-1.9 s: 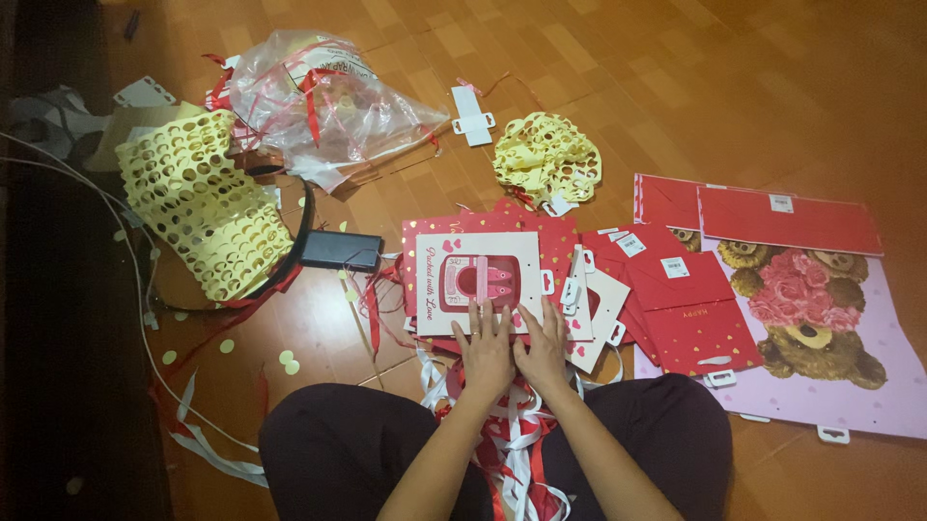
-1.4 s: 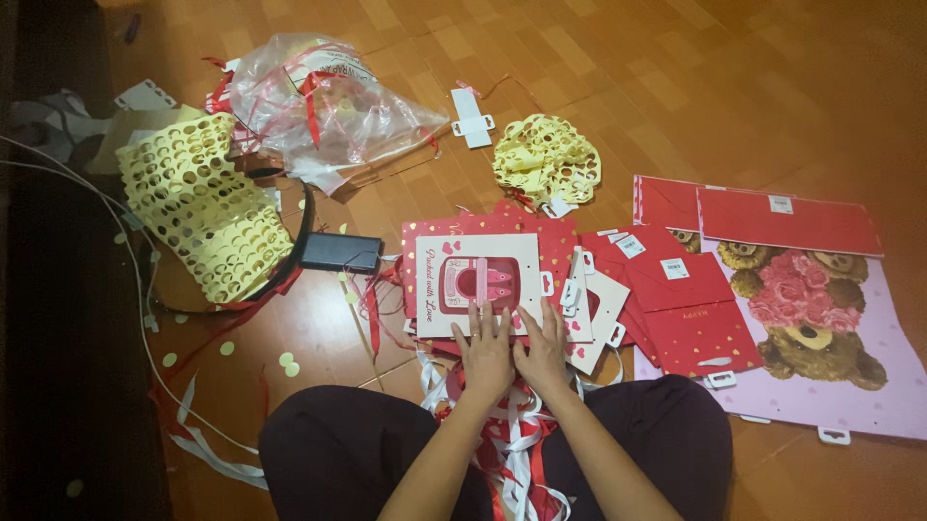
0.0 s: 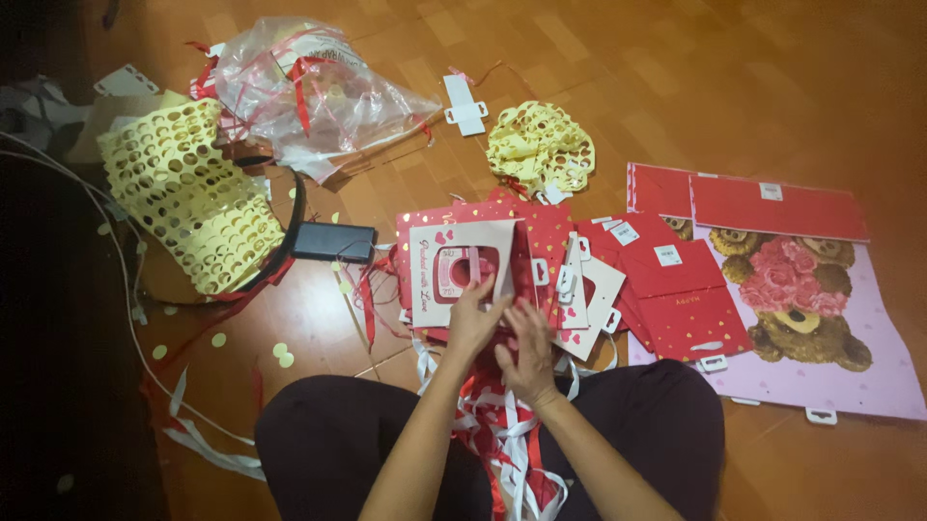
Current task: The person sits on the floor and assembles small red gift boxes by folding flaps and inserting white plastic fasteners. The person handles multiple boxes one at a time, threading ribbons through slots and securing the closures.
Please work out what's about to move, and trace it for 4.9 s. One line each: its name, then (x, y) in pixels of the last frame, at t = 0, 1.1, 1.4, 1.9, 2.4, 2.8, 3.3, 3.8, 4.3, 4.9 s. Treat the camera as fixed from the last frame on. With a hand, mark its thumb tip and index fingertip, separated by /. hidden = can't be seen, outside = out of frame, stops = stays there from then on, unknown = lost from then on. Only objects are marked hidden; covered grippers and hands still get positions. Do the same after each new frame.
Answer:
cream 'Packed with Love' gift bag: (461, 272) (482, 265) (485, 266) (488, 265) (490, 266) (490, 267) (491, 267) (494, 277) (494, 281) (499, 287)
red ribbon: hidden hidden (551, 338) (531, 322) (518, 325) (516, 327) (514, 327) (520, 330) (510, 325) (494, 328)
left hand: (510, 296)/(488, 272) (505, 306)/(501, 299) (505, 305)/(502, 300) (515, 317)/(510, 310) (515, 313)/(510, 311) (505, 314)/(507, 305) (511, 317)/(511, 308) (515, 323)/(519, 298) (508, 314)/(509, 312) (485, 360)/(472, 350)
right hand: (499, 346)/(510, 308) (521, 368)/(520, 361) (558, 337)/(552, 323) (565, 323)/(557, 310) (525, 327)/(532, 316) (525, 320)/(529, 317) (519, 323)/(524, 322) (528, 321)/(533, 320) (515, 323)/(517, 303) (518, 324)/(523, 321)

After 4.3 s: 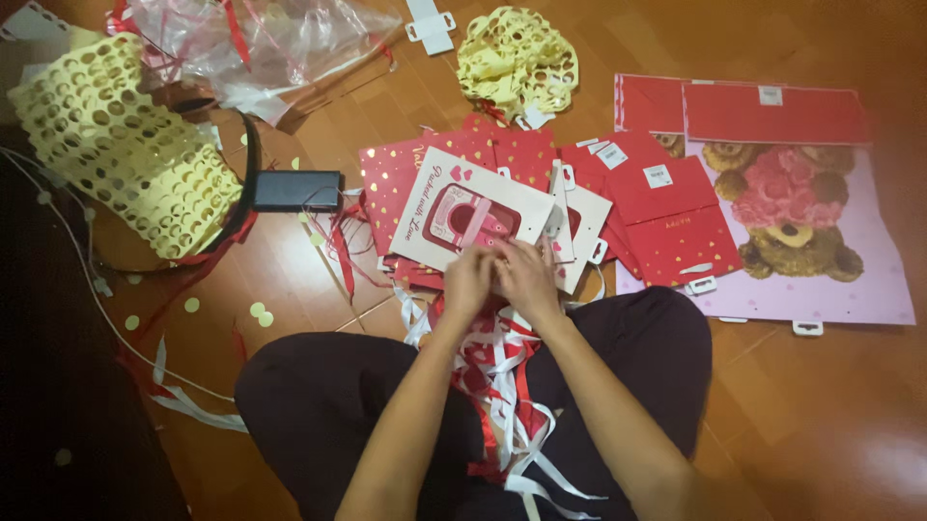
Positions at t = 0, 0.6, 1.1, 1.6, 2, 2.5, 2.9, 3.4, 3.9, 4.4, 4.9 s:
cream 'Packed with Love' gift bag: (474, 219) (480, 225) (481, 224) (480, 225) (480, 225) (476, 222) (474, 225) (468, 221) (464, 222) (472, 246) (476, 245)
red ribbon: (492, 265) (477, 268) (494, 269) (496, 274) (493, 272) (498, 275) (501, 251) (513, 269) (512, 273) (512, 271) (525, 253)
left hand: (490, 254)/(491, 251) (470, 302)/(456, 293) (481, 259)/(485, 254) (487, 263)/(484, 250) (496, 264)/(493, 259) (498, 260)/(498, 258) (489, 213)/(499, 195) (517, 243)/(516, 240) (516, 240)/(513, 235) (473, 224)/(500, 238) (498, 245)/(507, 244)
right hand: (498, 262)/(498, 241) (502, 263)/(507, 258) (505, 262)/(508, 260) (504, 269)/(505, 265) (505, 265)/(505, 249) (506, 273)/(506, 262) (522, 266)/(521, 246) (540, 252)/(538, 242) (527, 252)/(528, 241) (565, 244)/(568, 240) (603, 232)/(598, 228)

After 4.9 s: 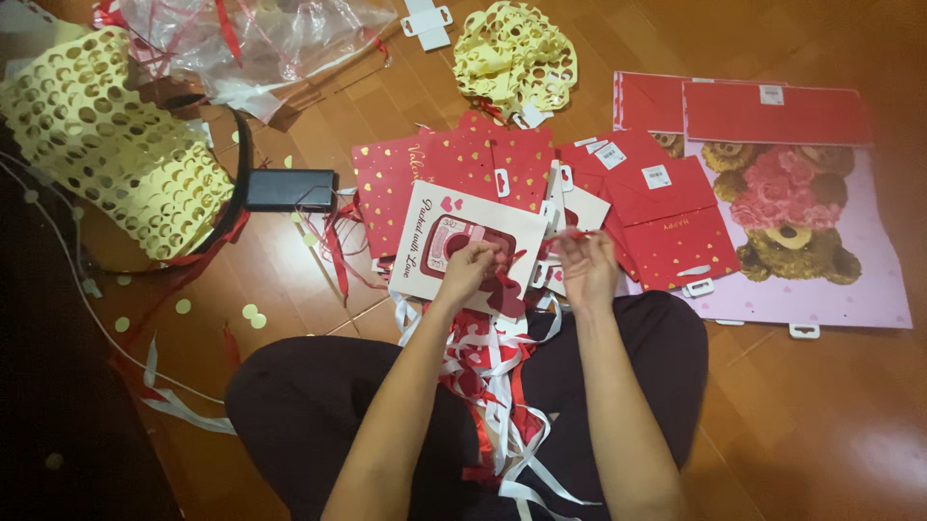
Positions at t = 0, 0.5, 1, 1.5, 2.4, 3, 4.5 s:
cream 'Packed with Love' gift bag: (469, 249) (469, 249) (470, 250) (475, 246) (445, 249) (429, 245) (435, 231)
red ribbon: (519, 258) (518, 258) (572, 240) (532, 266) hidden hidden hidden
left hand: (491, 249)/(501, 248) (485, 233)/(503, 246) (526, 282)/(499, 242) (517, 264)/(510, 268) (493, 275)/(487, 269) (463, 254)/(456, 258) (472, 256)/(472, 250)
right hand: (597, 236)/(592, 233) (598, 240)/(593, 237) (636, 231)/(631, 228) (546, 270)/(540, 265) (501, 258)/(490, 261) (500, 315)/(484, 267) (521, 257)/(524, 247)

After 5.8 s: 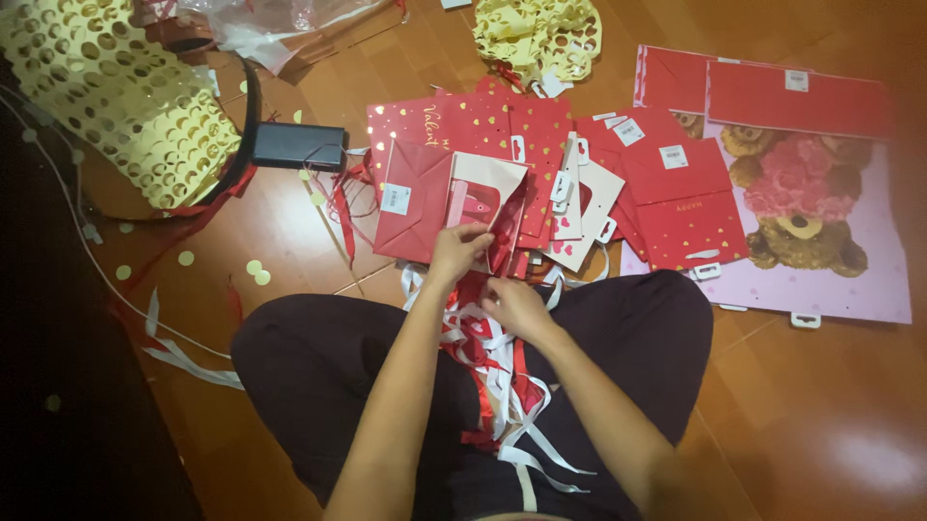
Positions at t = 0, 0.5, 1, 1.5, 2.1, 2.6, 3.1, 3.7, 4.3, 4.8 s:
cream 'Packed with Love' gift bag: (450, 205) (450, 209) (454, 210) (462, 207) (460, 210) (464, 215) (464, 218) (460, 232) stops
white ribbon: hidden hidden (512, 308) (511, 291) (513, 271) (470, 228) (468, 239) (500, 245) (486, 226) (491, 253)
left hand: (491, 237)/(490, 230) (487, 236)/(488, 234) (493, 247)/(496, 239) (507, 253)/(504, 236) (504, 242)/(501, 241) (425, 188)/(428, 186) (421, 196)/(422, 195) (490, 209)/(481, 208) (461, 192)/(451, 196) (484, 210)/(485, 213)
right hand: (484, 303)/(490, 297) (478, 304)/(480, 297) (505, 246)/(508, 242) (516, 250)/(515, 244) (524, 234)/(541, 209) (514, 246)/(508, 235) (514, 254)/(509, 253) (516, 238)/(515, 244) (508, 240)/(506, 244) (509, 244)/(537, 209)

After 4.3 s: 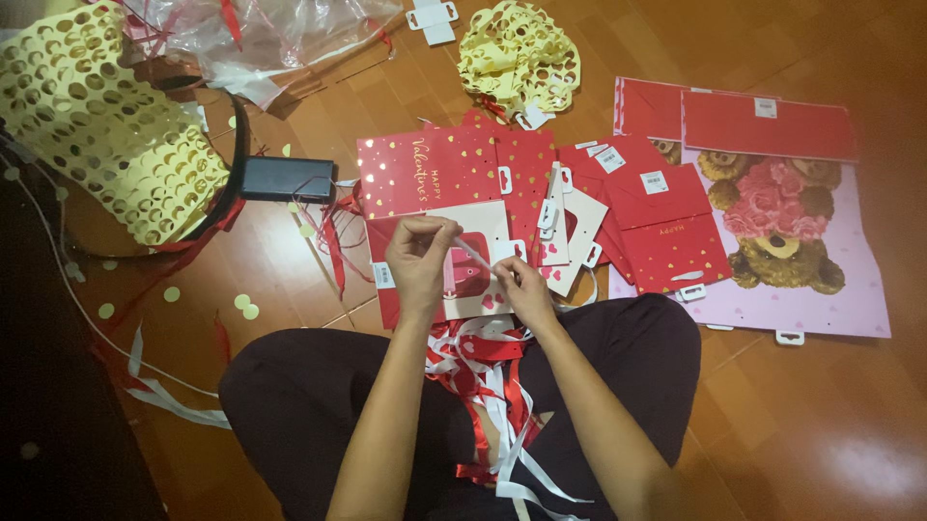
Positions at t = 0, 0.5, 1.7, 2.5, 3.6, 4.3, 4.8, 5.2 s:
cream 'Packed with Love' gift bag: (442, 263) (444, 264) (439, 284) (438, 286) (441, 282) (437, 252) (470, 248) (482, 259)
white ribbon: (475, 256) (481, 281) hidden hidden (539, 258) hidden hidden hidden
left hand: (449, 225)/(440, 229) (473, 239)/(474, 242) (490, 274)/(488, 274) (496, 277)/(489, 282) (506, 306)/(484, 271) (497, 283)/(485, 253) (498, 288)/(496, 251) (514, 295)/(510, 266)
right hand: (497, 268)/(496, 271) (498, 272)/(525, 237) (505, 273)/(496, 269) (503, 276)/(496, 276) (591, 242)/(585, 242) (510, 279)/(504, 247) (490, 280)/(481, 269) (521, 284)/(560, 236)

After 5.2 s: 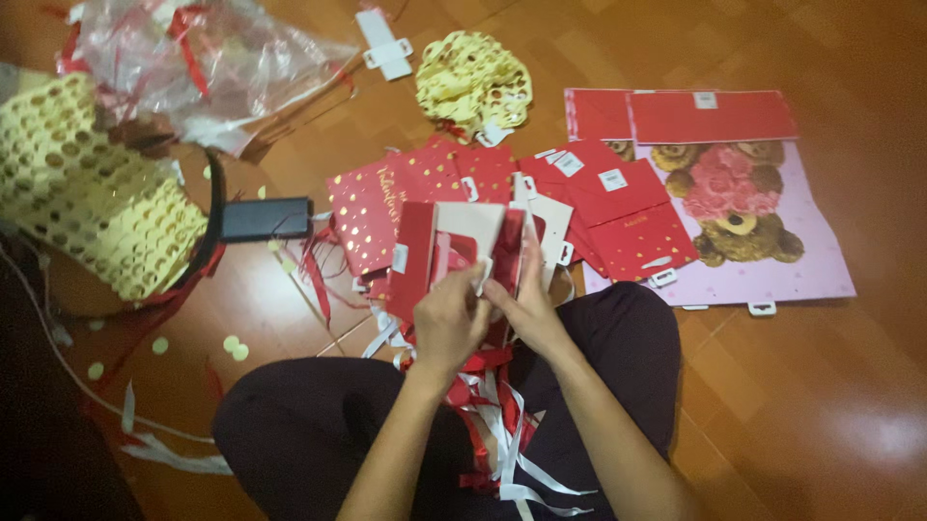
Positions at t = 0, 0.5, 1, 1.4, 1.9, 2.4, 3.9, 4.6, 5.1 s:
cream 'Packed with Love' gift bag: (455, 263) (442, 286) (663, 192) (636, 210) stops
red Valentine's gift bag with gold hearts: (395, 194) (395, 194) (395, 194) (395, 194) (400, 203) (402, 200) (407, 239) (407, 247) (415, 252)
left hand: (486, 292)/(480, 265) (509, 309)/(514, 305) (459, 254)/(453, 224) (461, 269)/(449, 228) (449, 246)/(463, 216) (460, 265)/(478, 236) (471, 268)/(449, 241) (451, 275)/(452, 262) (462, 280)/(463, 268)
right hand: (494, 283)/(526, 235) (505, 286)/(507, 267) (700, 241)/(723, 230) (563, 250)/(559, 242) (465, 328)/(465, 320) (439, 338)/(436, 323) (483, 264)/(484, 255) (478, 266)/(476, 260) (478, 274)/(482, 268)

